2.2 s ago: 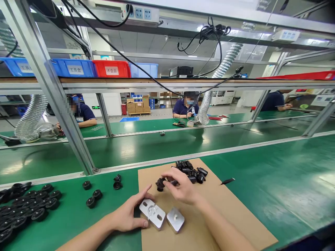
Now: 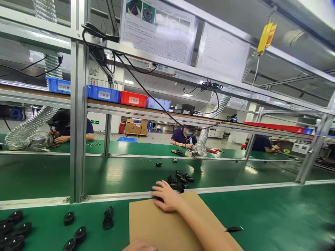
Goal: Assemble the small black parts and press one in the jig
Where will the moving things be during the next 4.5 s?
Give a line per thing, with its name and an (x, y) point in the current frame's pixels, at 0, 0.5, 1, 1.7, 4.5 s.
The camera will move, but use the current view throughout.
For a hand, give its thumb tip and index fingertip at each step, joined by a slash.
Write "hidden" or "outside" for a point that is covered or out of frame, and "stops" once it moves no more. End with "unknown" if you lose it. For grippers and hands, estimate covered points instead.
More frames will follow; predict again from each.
square metal press block: hidden hidden hidden outside (171, 231)
bunch of black cylindrical assemblies: (180, 181) (181, 178) (182, 177) (192, 178) hidden
bunch of round black parts: (9, 231) (9, 231) (9, 231) (9, 231) (28, 250)
right hand: (156, 204)/(153, 197) (172, 181)/(179, 174) (188, 174)/(192, 174) outside (171, 236)/(164, 222)

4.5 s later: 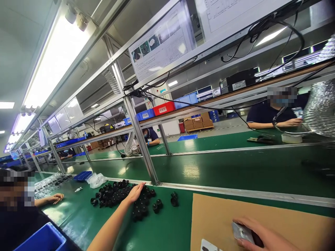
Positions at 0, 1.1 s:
bunch of round black parts: (140, 202) (155, 213)
left hand: (144, 184)/(147, 184) (152, 184)/(150, 184)

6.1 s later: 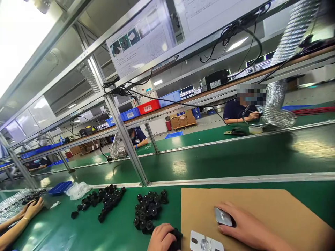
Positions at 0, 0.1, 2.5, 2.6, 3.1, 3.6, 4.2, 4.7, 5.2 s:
bunch of round black parts: (147, 211) (147, 211) (146, 210) (144, 210) (144, 209) (146, 209) (142, 206) stops
black round socket body: hidden hidden hidden hidden hidden hidden hidden (158, 231) (172, 200)
left hand: (179, 243)/(177, 238) (179, 235)/(179, 229) (129, 189)/(128, 186) (128, 180)/(128, 180) (135, 185)/(141, 190) (144, 219)/(140, 196) (151, 229)/(154, 217) (158, 233)/(159, 227) (178, 203)/(175, 196)

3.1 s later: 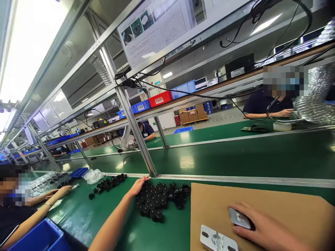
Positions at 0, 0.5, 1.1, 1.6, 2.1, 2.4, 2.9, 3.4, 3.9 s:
black round socket body: hidden hidden hidden (166, 220) (182, 194) (177, 196) (177, 195) (183, 204) (187, 207)
left hand: (144, 176)/(150, 181) (153, 209)/(149, 186) (160, 218)/(162, 208) (167, 223)/(167, 217) (188, 197)/(184, 190) (184, 198)/(181, 192) (183, 198)/(180, 191) (189, 208)/(186, 199) (193, 213)/(189, 205)
right hand: (235, 225)/(228, 209) (236, 227)/(228, 213) (218, 208)/(214, 199) (178, 221)/(176, 207) (200, 208)/(197, 202) (197, 208)/(194, 203) (186, 221)/(183, 214) (194, 198)/(193, 197) (194, 198)/(190, 198)

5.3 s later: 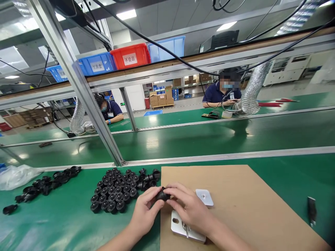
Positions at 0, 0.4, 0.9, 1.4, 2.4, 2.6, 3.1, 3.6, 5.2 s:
black round socket body: (160, 196) (161, 197) (161, 202) (156, 202) (154, 200) (155, 200) (151, 212) (136, 238) (136, 238)
black ring cap: (166, 195) (168, 198) (169, 200) (168, 198) (169, 195) (169, 194) (167, 198) (147, 212) (147, 212)
black ring cap: hidden hidden hidden hidden hidden hidden hidden (153, 185) (167, 184)
left hand: (163, 201)/(164, 189) (164, 202)/(165, 191) (165, 203)/(166, 193) (164, 203)/(165, 194) (162, 199)/(162, 187) (161, 201)/(162, 190) (152, 200)/(144, 170) (140, 190)/(136, 175) (159, 195)/(160, 183)
right hand: (171, 199)/(162, 194) (172, 201)/(163, 194) (170, 197)/(172, 203) (171, 202)/(163, 197) (168, 200)/(164, 192) (168, 198)/(164, 191) (164, 203)/(160, 197) (157, 194)/(151, 183) (171, 182)/(167, 179)

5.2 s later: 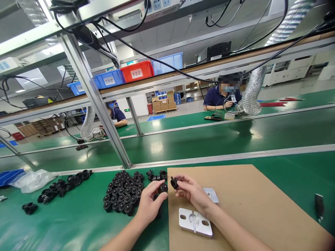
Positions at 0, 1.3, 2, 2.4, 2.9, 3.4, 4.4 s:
black round socket body: (163, 188) (163, 191) (166, 193) (166, 191) (166, 188) (164, 210) (164, 229)
black ring cap: (174, 183) (170, 190) (173, 192) (174, 190) (173, 188) (164, 207) hidden
left hand: (167, 192)/(167, 182) (168, 195)/(167, 185) (169, 198)/(169, 188) (167, 197)/(166, 183) (162, 191)/(162, 177) (152, 195)/(160, 198) outside/(174, 225)
right hand: (177, 180)/(174, 178) (174, 194)/(166, 189) (178, 189)/(171, 187) (173, 196)/(169, 190) (172, 192)/(169, 186) (166, 214)/(164, 209) (178, 177)/(178, 184)

